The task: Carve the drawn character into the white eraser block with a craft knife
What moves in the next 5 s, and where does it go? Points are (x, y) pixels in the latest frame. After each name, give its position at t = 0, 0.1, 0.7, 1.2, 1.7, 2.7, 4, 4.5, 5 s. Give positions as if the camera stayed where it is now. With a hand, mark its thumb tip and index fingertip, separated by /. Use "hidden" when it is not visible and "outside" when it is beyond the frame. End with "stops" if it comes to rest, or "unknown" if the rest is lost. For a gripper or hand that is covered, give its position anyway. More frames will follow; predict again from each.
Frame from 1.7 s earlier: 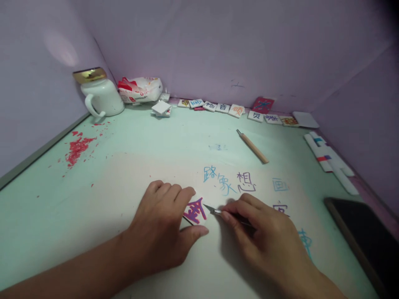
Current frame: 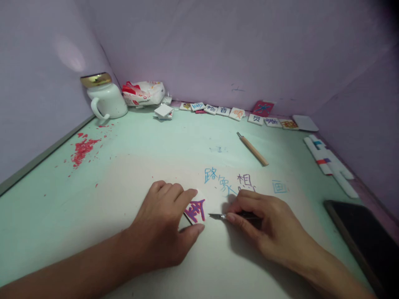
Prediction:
silver craft knife: (227, 217) (226, 209) (225, 211) (224, 215) (223, 227) (234, 197) hidden hidden hidden
left hand: (196, 217)/(198, 198) (196, 217)/(198, 198) (196, 218)/(198, 197) (195, 217)/(198, 196) (193, 217)/(199, 196) (200, 225)/(197, 199) (192, 225)/(199, 208) (190, 223)/(201, 199) (190, 215)/(195, 200)
right hand: (230, 211)/(227, 219) (230, 208)/(225, 213) (230, 209)/(225, 215) (228, 212)/(225, 220) (229, 223)/(229, 236) (238, 200)/(228, 194) unknown

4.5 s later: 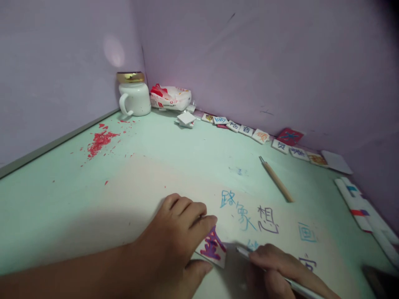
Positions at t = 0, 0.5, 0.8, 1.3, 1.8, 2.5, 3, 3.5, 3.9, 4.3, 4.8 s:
white eraser block with purple character: (212, 245) (209, 236) (211, 240) (213, 238) (213, 241) (212, 236) (212, 236) (211, 235) (211, 239) stops
silver craft knife: hidden hidden outside (281, 281) (268, 241) (247, 243) (246, 248) (245, 244) (247, 239) (241, 240) (239, 241)
left hand: (201, 254)/(220, 228) (202, 244)/(212, 226) (212, 260)/(209, 221) (203, 252)/(216, 220) (204, 255)/(221, 226) (206, 245)/(218, 222) (206, 242)/(218, 223) (206, 243)/(215, 225) (204, 248)/(214, 231) (203, 250)/(214, 231) (206, 251)/(215, 230)

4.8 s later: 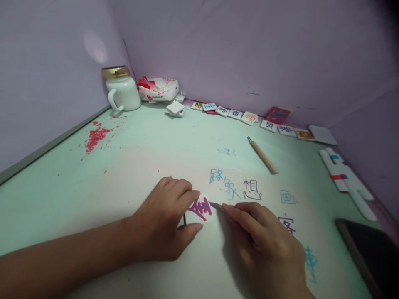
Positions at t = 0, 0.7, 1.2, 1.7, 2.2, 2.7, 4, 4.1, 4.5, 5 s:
silver craft knife: (224, 208) (225, 209) (226, 208) (229, 201) (226, 210) (226, 203) (227, 215) (226, 215) (224, 216) (224, 221)
left hand: (194, 217)/(202, 200) (195, 218)/(201, 203) (195, 217)/(202, 202) (193, 219)/(202, 203) (194, 218)/(203, 202) (193, 219)/(203, 203) (193, 223)/(209, 198) stops
right hand: (240, 221)/(222, 207) (238, 217)/(226, 209) (237, 214)/(224, 210) (238, 205)/(229, 203) (239, 215)/(227, 211) (237, 208)/(226, 206) (229, 214)/(225, 215) (227, 214)/(226, 216) (226, 215)/(228, 219) (227, 218)/(225, 225)

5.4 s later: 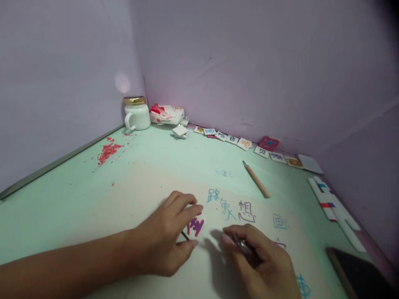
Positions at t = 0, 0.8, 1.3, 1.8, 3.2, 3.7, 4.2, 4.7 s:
white eraser block with purple character: (194, 226) (204, 241) (207, 236) (194, 233) (206, 230) (207, 228) (193, 238) (194, 235)
silver craft knife: (239, 242) (230, 230) (232, 233) (240, 228) (239, 258) (239, 254) (247, 237) (225, 235)
left hand: (192, 236)/(206, 212) (194, 244)/(217, 236) (194, 247)/(219, 237) (186, 244)/(209, 215) (199, 246)/(212, 237) (198, 249)/(214, 237) (181, 245)/(205, 216) (186, 244)/(199, 218)
right hand: (224, 235)/(222, 238) (208, 241)/(216, 247) (211, 240)/(222, 251) (222, 233)/(226, 242) (200, 242)/(211, 257) (207, 244)/(219, 262) (226, 229)/(231, 246) (228, 241)/(222, 234)

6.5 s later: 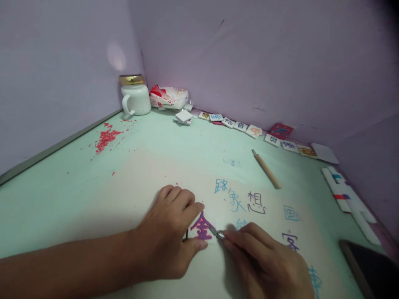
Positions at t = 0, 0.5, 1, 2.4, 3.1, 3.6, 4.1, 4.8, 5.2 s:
silver craft knife: (223, 237) (223, 233) (222, 231) (229, 239) (226, 240) (225, 243) (229, 246) stops
left hand: (200, 234)/(205, 216) (201, 237)/(204, 217) (201, 237)/(207, 217) (199, 238)/(207, 220) (198, 240)/(208, 220) stops
right hand: (232, 243)/(223, 238) (240, 244)/(224, 234) (232, 235)/(222, 232) (238, 241)/(232, 238) (234, 243)/(229, 245) (232, 238)/(235, 257) (232, 241)/(236, 255) (235, 243)/(234, 256) (241, 244)/(235, 252)

